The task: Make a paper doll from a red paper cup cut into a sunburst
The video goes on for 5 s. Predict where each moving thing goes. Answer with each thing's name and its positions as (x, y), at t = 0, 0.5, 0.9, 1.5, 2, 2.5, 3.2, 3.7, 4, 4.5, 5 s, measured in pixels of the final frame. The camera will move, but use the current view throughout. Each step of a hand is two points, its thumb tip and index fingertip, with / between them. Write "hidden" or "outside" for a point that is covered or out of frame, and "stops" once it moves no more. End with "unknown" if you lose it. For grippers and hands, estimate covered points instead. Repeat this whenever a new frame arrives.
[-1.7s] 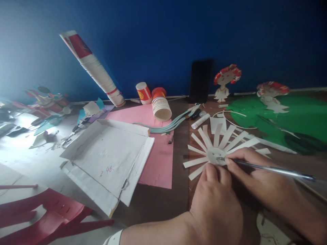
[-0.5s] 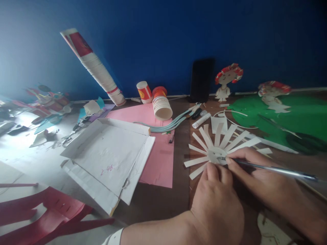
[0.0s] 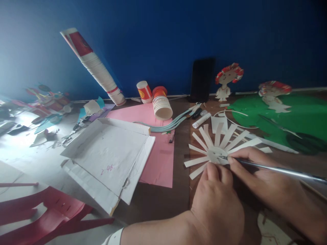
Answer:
white paper cup cut into a sunburst: (217, 155) (217, 155) (217, 155) (217, 155) (217, 155) (217, 155) (217, 155) (217, 155) (220, 152) (227, 138) (228, 141)
black and silver pen: (273, 169) (268, 168) (268, 168) (267, 169) (267, 169) (267, 169) (288, 169) (276, 151) (267, 155) (302, 153) (309, 158)
left hand: (232, 191)/(228, 171) (233, 192)/(228, 172) (233, 195)/(228, 174) (233, 194)/(227, 172) (233, 194)/(227, 171) (233, 194)/(228, 173) (227, 192)/(222, 178) (225, 192)/(217, 182) (226, 177)/(223, 176) (210, 147)/(188, 134) (219, 146)/(208, 142)
right hand: (229, 159)/(230, 159) (227, 159)/(228, 160) (228, 159)/(228, 160) (228, 159)/(228, 160) (227, 160)/(228, 160) (227, 159)/(228, 161) (253, 155)/(251, 152) (246, 140)/(259, 124) (247, 140)/(248, 133) (278, 131)/(276, 123) (283, 136)/(277, 124)

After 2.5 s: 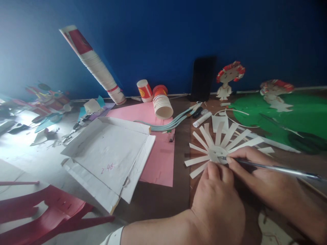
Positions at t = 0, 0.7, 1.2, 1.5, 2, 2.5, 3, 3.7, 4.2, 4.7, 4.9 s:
white paper cup cut into a sunburst: (218, 154) (218, 154) (218, 154) (221, 151) (228, 137) (228, 140) (214, 125) (238, 128) (252, 115) (221, 113) (219, 115)
black and silver pen: (269, 168) (291, 168) (278, 150) (268, 154) (305, 152) (312, 157) outside hidden hidden hidden (267, 144)
left hand: (233, 193)/(229, 172) (228, 191)/(222, 177) (225, 191)/(218, 181) (227, 176)/(224, 175) (210, 147)/(189, 133) (219, 145)/(209, 141) (213, 131)/(205, 129) unknown
right hand: (228, 158)/(229, 160) (254, 154)/(252, 151) (247, 139)/(260, 123) (249, 139)/(250, 132) (281, 130)/(278, 122) (285, 135)/(280, 123) (318, 118)/(289, 114) (258, 140)/(259, 133) (267, 119)/(265, 119) unknown

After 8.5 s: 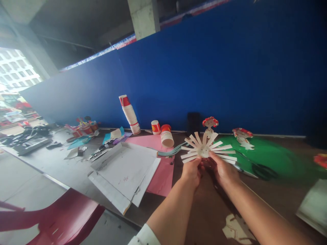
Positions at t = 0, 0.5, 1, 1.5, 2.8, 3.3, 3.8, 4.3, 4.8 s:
white paper cup cut into a sunburst: (203, 152) (201, 150) (194, 151) (190, 151) (195, 168) (197, 171) (184, 160) (190, 167) (188, 165)
black and silver pen: hidden hidden (253, 154) (259, 196) (266, 222) (299, 192) (272, 176) (256, 166) (255, 170)
dress-shaped paper doll body cutout: (238, 229) (238, 229) (238, 229) (238, 229) (239, 220) (251, 175) (242, 165) (235, 158) (237, 160)
left hand: (202, 156)/(200, 156) (198, 154)/(197, 155) (194, 154)/(192, 156) (190, 157)/(188, 155) (194, 174)/(193, 172) (194, 175)/(192, 175) (184, 165)/(184, 165) (216, 179)/(214, 181) (208, 157)/(208, 156)

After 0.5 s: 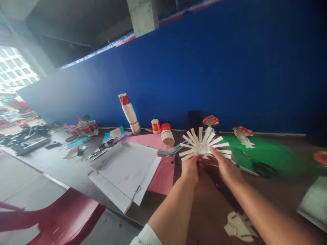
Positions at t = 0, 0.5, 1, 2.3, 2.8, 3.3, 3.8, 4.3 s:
white paper cup cut into a sunburst: (202, 148) (195, 150) (190, 150) (196, 166) (199, 169) (185, 158) (190, 166) (188, 163)
black and silver pen: hidden (254, 152) (261, 194) (268, 219) (301, 189) (274, 174) (257, 164) (256, 168)
dress-shaped paper doll body cutout: (239, 227) (239, 227) (239, 227) (241, 218) (253, 173) (243, 163) (236, 156) (238, 158)
left hand: (199, 153)/(198, 153) (195, 153)/(193, 154) (191, 155)/(189, 154) (195, 172)/(194, 171) (195, 174)/(194, 173) (185, 163)/(185, 163) (217, 177)/(215, 179) (209, 156)/(208, 155)

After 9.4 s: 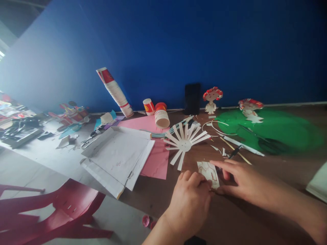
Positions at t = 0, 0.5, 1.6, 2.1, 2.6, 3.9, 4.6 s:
left hand: (210, 192)/(212, 188) (211, 190)/(212, 188) (211, 191)/(211, 195) (207, 198)/(213, 192) (195, 192)/(206, 185) (194, 182)/(204, 175) (205, 185)/(208, 174)
right hand: (218, 185)/(208, 165) (217, 185)/(207, 163) (218, 188)/(208, 167) (219, 180)/(205, 173) (215, 182)/(204, 183) (213, 184)/(205, 182) (219, 173)/(209, 173)

